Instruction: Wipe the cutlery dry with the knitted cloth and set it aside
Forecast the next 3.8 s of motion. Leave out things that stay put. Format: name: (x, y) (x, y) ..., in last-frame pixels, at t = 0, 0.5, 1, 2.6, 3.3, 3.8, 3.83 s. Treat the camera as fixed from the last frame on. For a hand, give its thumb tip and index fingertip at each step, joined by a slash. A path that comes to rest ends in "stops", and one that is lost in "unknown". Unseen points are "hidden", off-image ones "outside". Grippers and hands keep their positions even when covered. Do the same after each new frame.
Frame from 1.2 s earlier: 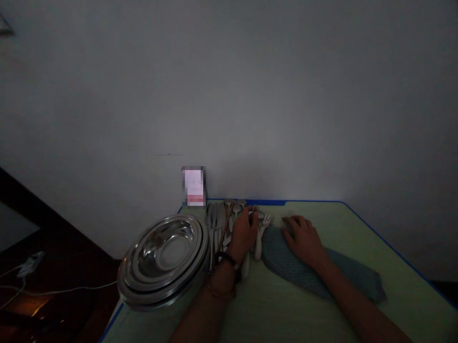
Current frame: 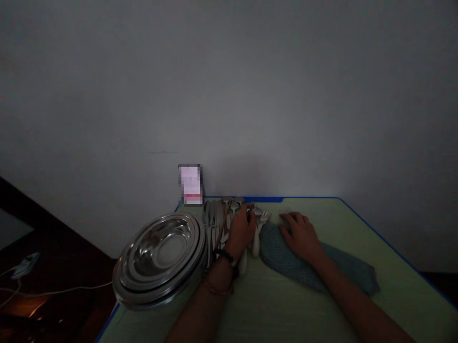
grey-blue knitted cloth: (317, 263) (317, 263) (317, 263) (317, 263) (312, 255) (340, 234) (339, 235)
left hand: (253, 212)/(254, 206) (255, 217)/(253, 206) (261, 238)/(264, 229) (247, 226)/(246, 219) (248, 223)/(252, 224) (257, 218)/(259, 219) (257, 218)/(258, 219)
right hand: (281, 225)/(281, 216) (282, 224)/(281, 216) (289, 216)/(287, 211) (287, 218)/(285, 212) (310, 243)/(302, 229) (320, 196)/(310, 196) (320, 196)/(310, 196)

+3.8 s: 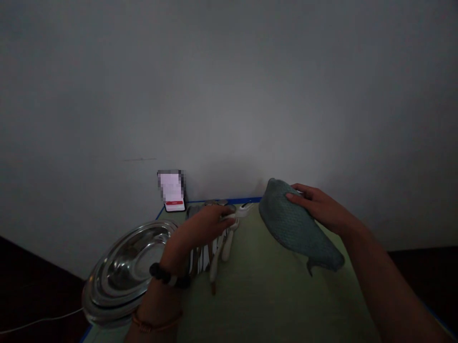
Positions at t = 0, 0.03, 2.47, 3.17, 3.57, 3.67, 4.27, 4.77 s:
grey-blue knitted cloth: (297, 227) (297, 227) (256, 187) (254, 191) (248, 189) (242, 192) (266, 233) (261, 249)
white-handled fork: (234, 215) (234, 216) (240, 198) (251, 218) (241, 221) (233, 220) (228, 230) (219, 224)
left hand: (234, 220)/(237, 221) (235, 220)/(237, 221) (244, 210)/(245, 217) (260, 220)/(253, 238) (249, 220)/(245, 241) (243, 227)/(241, 240) (237, 236)/(232, 257) (228, 228)/(224, 226)
right hand: (287, 195)/(281, 196) (287, 195)/(281, 196) (250, 192)/(247, 185) (253, 188)/(248, 184) (255, 182)/(245, 180) (249, 188)/(239, 187) (256, 211)/(260, 220) (264, 232)/(240, 229)

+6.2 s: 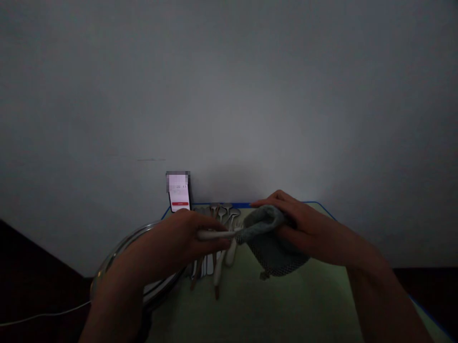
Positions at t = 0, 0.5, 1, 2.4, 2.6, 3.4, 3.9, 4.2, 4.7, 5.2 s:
grey-blue knitted cloth: (273, 241) (250, 216) (216, 220) (270, 257) (268, 255) (270, 243) (263, 246) stops
white-handled fork: (224, 234) (212, 218) (188, 212) (257, 268) (257, 264) (265, 256) (259, 265) (260, 254) (264, 262) (261, 267)
left hand: (229, 243)/(227, 245) (215, 221)/(215, 228) (203, 209)/(209, 208) (265, 257)/(265, 273) (267, 260)/(264, 272) (268, 265)/(271, 252) (264, 263)/(260, 254) (261, 260)/(256, 260) (267, 269)/(263, 270) (266, 268)/(263, 271)
right hand: (277, 228)/(253, 211) (257, 196)/(248, 187) (220, 225)/(208, 203) (271, 237)/(266, 237) (271, 234)/(266, 239) (268, 243)/(259, 243) (269, 238)/(263, 242) (277, 251)/(267, 233) (271, 233)/(267, 238) (269, 237)/(264, 237)

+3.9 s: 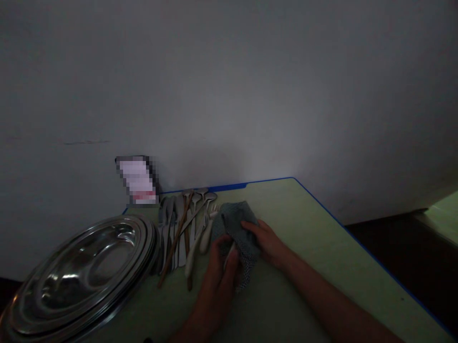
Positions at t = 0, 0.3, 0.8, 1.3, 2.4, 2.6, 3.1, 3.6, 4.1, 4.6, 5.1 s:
grey-blue knitted cloth: (236, 231) (243, 232) (238, 231) (239, 232) (241, 234) (240, 235) (243, 225) (239, 222) stops
white-handled fork: (231, 252) (233, 240) (237, 247) (234, 253) (238, 243) (238, 247) (249, 237) (248, 243) stops
left hand: (236, 249)/(234, 239) (233, 246)/(228, 246) (240, 254)/(237, 255) (239, 254)/(236, 256) (238, 253)/(238, 256) (241, 256)/(241, 259) (248, 266)/(256, 267) (251, 268)/(258, 278) (248, 263)/(255, 274) (252, 271)/(256, 282) (253, 269)/(260, 252)
right hand: (243, 221)/(237, 226) (251, 233)/(241, 216) (244, 216)/(241, 221) (242, 221)/(238, 221) (242, 230)/(238, 222) (243, 219)/(244, 229) (252, 208)/(245, 215) (250, 212)/(246, 209) stops

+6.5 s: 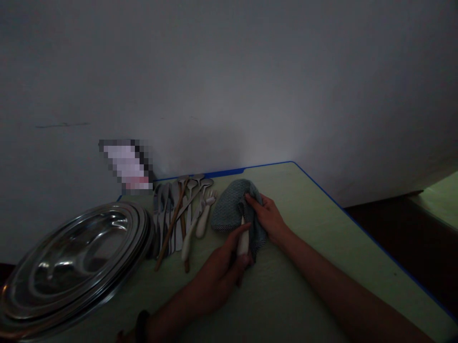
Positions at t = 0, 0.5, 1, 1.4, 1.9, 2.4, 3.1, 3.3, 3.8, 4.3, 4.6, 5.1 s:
grey-blue knitted cloth: (238, 208) (239, 209) (236, 209) (237, 212) (237, 212) (236, 210) (257, 219) (259, 221) (256, 221) (253, 213) (253, 216) (241, 215)
white-handled fork: (243, 230) (245, 230) (243, 229) (244, 232) (243, 231) (241, 229) (235, 224) (240, 229) (234, 221) (235, 227) (247, 230) (235, 236)
left hand: (248, 254)/(249, 227) (249, 256)/(251, 228) (248, 253)/(249, 226) (249, 257)/(251, 229) (248, 255)/(250, 228) (243, 248)/(242, 221) (223, 236)/(229, 229) (227, 244)/(233, 235) (217, 229)/(225, 226) (223, 237)/(228, 238) (247, 246)/(240, 264) (240, 239)/(243, 248)
right hand: (247, 196)/(240, 195) (246, 196)/(240, 197) (242, 202)/(238, 197) (244, 199)/(238, 201) (242, 201)/(238, 198) (243, 202)/(239, 197) (256, 211)/(250, 207) (252, 222)/(247, 208) (252, 204)/(250, 209) (251, 212)/(247, 202) (253, 206)/(251, 206) (245, 198)/(237, 204)

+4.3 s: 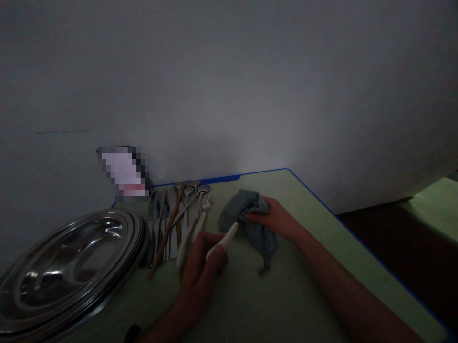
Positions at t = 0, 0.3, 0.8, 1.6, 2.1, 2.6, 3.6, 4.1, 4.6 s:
grey-blue knitted cloth: (249, 219) (248, 223) (237, 221) (233, 230) (244, 243) (260, 231) (283, 260) (276, 277) (291, 253)
white-handled fork: (230, 233) (242, 236) (231, 243) (234, 229) (235, 235) (236, 242) (245, 243) (242, 254) (247, 237)
left hand: (219, 243)/(224, 244) (242, 253)/(235, 271) (236, 245)/(239, 255) (233, 247)/(237, 254) (224, 240)/(228, 246) (230, 238)/(233, 262) (233, 241)/(234, 264) (244, 255)/(242, 275) (229, 237)/(232, 256)
right hand: (246, 218)/(243, 208) (248, 213)/(246, 213) (240, 204)/(233, 210) (235, 211)/(227, 220) (239, 245)/(239, 250) (252, 220)/(251, 225) (255, 246)/(263, 253) (243, 267)/(252, 272) (268, 235)/(269, 240)

